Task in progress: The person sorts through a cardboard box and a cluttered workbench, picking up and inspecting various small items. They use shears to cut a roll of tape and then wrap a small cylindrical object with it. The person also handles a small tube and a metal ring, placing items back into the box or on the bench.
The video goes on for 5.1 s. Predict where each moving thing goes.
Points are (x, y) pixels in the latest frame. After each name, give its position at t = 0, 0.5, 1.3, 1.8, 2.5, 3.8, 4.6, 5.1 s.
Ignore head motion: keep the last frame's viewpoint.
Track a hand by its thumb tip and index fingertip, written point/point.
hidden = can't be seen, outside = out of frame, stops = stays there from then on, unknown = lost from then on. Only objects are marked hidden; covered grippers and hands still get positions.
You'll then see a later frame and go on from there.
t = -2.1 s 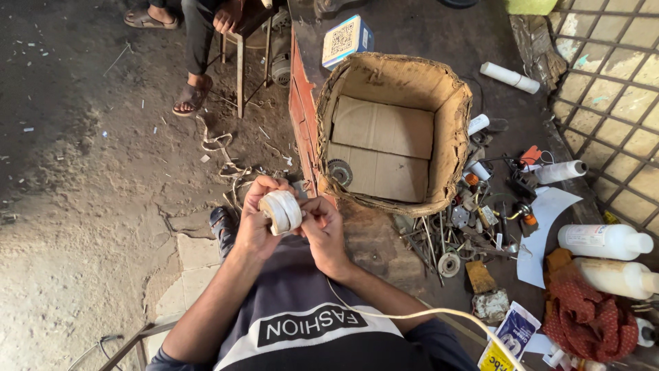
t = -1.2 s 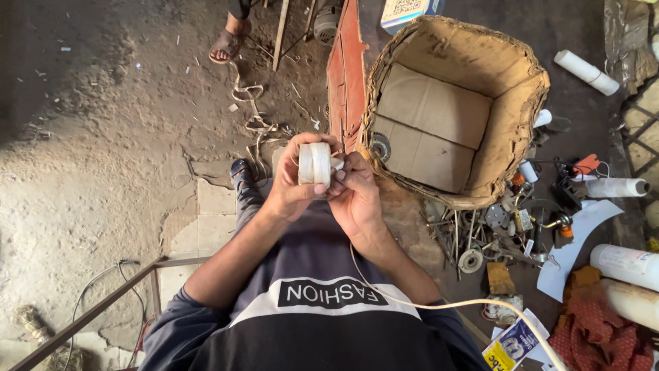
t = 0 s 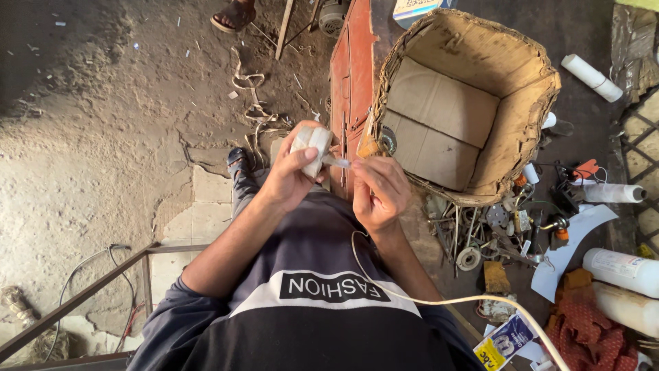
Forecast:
white-wrapped metal cylinder: (312, 150) (318, 147) (331, 157) (348, 183) (422, 171) (430, 146) stops
thin steel blade strip: hidden hidden hidden hidden hidden hidden (534, 240) (556, 268)
left hand: (312, 150)/(319, 130) (323, 145)/(320, 135) (353, 183)/(339, 149) (357, 230)/(362, 159) (400, 183)/(397, 153) (407, 183)/(419, 152) (385, 164)/(385, 129) (370, 171)/(367, 156)
right hand: (357, 169)/(356, 167) (346, 183)/(338, 183) (355, 194)/(354, 197) (359, 211)/(357, 204) (433, 194)/(417, 185) (640, 227)/outside (532, 262)/(554, 263) (554, 283)/(556, 286)

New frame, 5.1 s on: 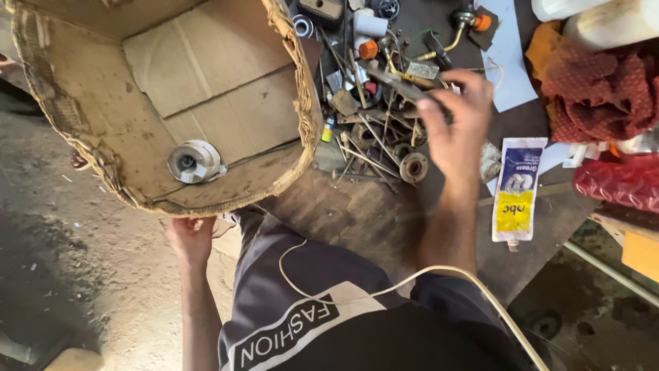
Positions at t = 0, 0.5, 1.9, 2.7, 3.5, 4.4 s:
thin steel blade strip: (404, 89) (496, 117) (419, 142) stops
long rusty flat metal bar: (376, 115) (376, 115) (527, 53) (140, 356) outside outside
left hand: (215, 208)/(201, 201) (281, 229)/(273, 231) (256, 233)/(259, 227) (147, 294)/(122, 270) outside outside
right hand: (419, 103)/(428, 99) (524, 101)/(517, 104) (470, 60)/(446, 50) (256, 249)/(264, 231) (155, 356)/(130, 338) (239, 257)/(224, 245)

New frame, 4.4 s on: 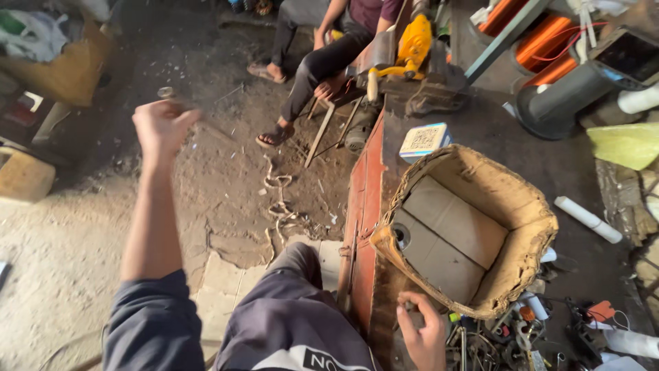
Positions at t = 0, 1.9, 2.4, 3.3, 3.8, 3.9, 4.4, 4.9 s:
small yellow glue tube with blue label: hidden hidden hidden (475, 370) (435, 360) (435, 358) (438, 365) (435, 365)
left hand: (193, 115)/(186, 114) (255, 122)/(255, 112) (279, 224)/(284, 217) (305, 245)/(302, 236) outside/(432, 360) outside/(427, 360) outside outside
right hand: (400, 308)/(403, 293) (367, 316)/(370, 310) (447, 324)/(451, 324) outside outside/(457, 347) (456, 368)/(453, 344) outside/(451, 348) outside/(447, 349)

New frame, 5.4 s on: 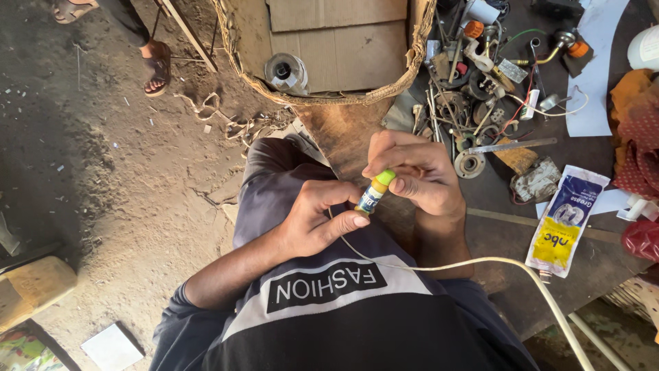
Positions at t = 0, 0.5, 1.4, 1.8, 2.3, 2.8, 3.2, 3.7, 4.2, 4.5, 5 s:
small yellow glue tube with blue label: (373, 195) (373, 196) (351, 178) (349, 171) (350, 181) (351, 208) (352, 193) (350, 215) (352, 216) (356, 209) (363, 193)
left hand: (367, 223)/(360, 213) (369, 230)/(362, 210) (341, 170)/(349, 158) (351, 185)/(347, 158) (348, 195)/(351, 175) (349, 204)/(359, 217) (350, 198)/(355, 205) (344, 227)/(360, 216) (345, 231)/(366, 216) (355, 222)/(367, 204) (364, 213)/(359, 183)
right hand: (395, 189)/(370, 174) (394, 188)/(370, 175) (373, 170)/(366, 155) (355, 174)/(363, 159) (352, 193)/(358, 166) (364, 209)/(353, 213) (353, 207)/(354, 181) (388, 208)/(396, 199) (385, 218)/(392, 204) (367, 219)/(374, 206) (365, 205)/(385, 174)

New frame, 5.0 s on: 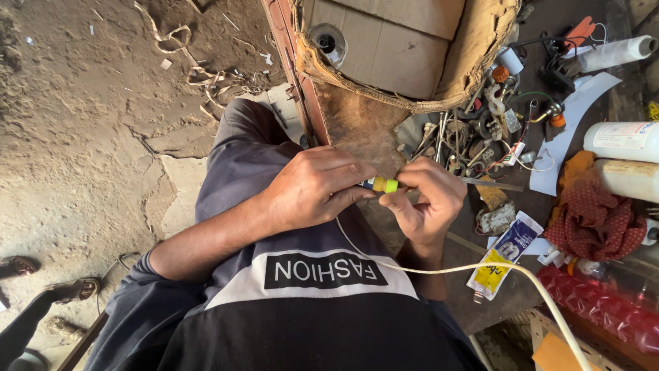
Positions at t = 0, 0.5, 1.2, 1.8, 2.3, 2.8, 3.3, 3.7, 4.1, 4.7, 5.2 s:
small yellow glue tube with blue label: (373, 183) (370, 178) (379, 177) (374, 174) (359, 171) (359, 174) (362, 172) (363, 176) (366, 183) (520, 196) (526, 207)
left hand: (368, 203)/(374, 173) (369, 205)/(373, 160) (365, 200)/(367, 174) (367, 190)/(368, 179) (360, 193)/(357, 171) (357, 197)/(356, 177) (367, 195)/(361, 179) (378, 202)/(371, 185) (381, 206)/(377, 194) (327, 146)/(329, 134) (334, 130)/(333, 117)
right hand: (373, 195)/(396, 171) (386, 176)/(395, 165) (412, 174)/(402, 167) (397, 150)/(398, 174) (396, 163)/(387, 160) (398, 170)/(387, 165) (402, 165)/(389, 160) (405, 162)/(380, 159) (406, 164)/(374, 161) (532, 190)/(546, 189) (526, 198)/(543, 201)

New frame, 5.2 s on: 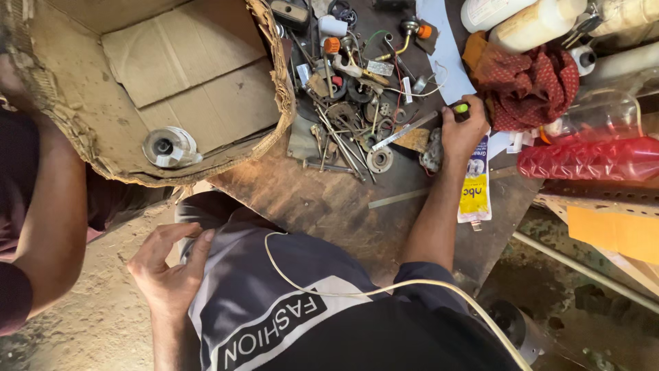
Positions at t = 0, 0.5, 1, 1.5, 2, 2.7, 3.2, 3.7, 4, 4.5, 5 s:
small yellow glue tube with blue label: (459, 112) (287, 90) (232, 127) (189, 155) stops
round metal ring cover: (344, 115) hidden hidden hidden hidden (353, 131) (397, 122) (297, 195) (276, 216) (234, 205) (270, 203)
left hand: (208, 232)/(194, 227) (218, 236)/(208, 229) (185, 269)/(172, 264) (193, 257)/(181, 253) (205, 194)/(174, 155) (210, 190)/(217, 182) (223, 191)/(210, 170) (282, 238)/(261, 203) (277, 240)/(252, 203) (241, 236)/(211, 187) (274, 235)/(241, 187)
right hand: (448, 111)/(462, 103) (271, 104)/(273, 91) (163, 150)/(144, 156) (153, 141)/(130, 138) (392, 91)/(393, 76) (352, 134)/(353, 118) (391, 125)/(403, 109) (299, 195)/(292, 183) (281, 210)/(273, 197) (375, 97)/(380, 92) (337, 167)/(345, 160)

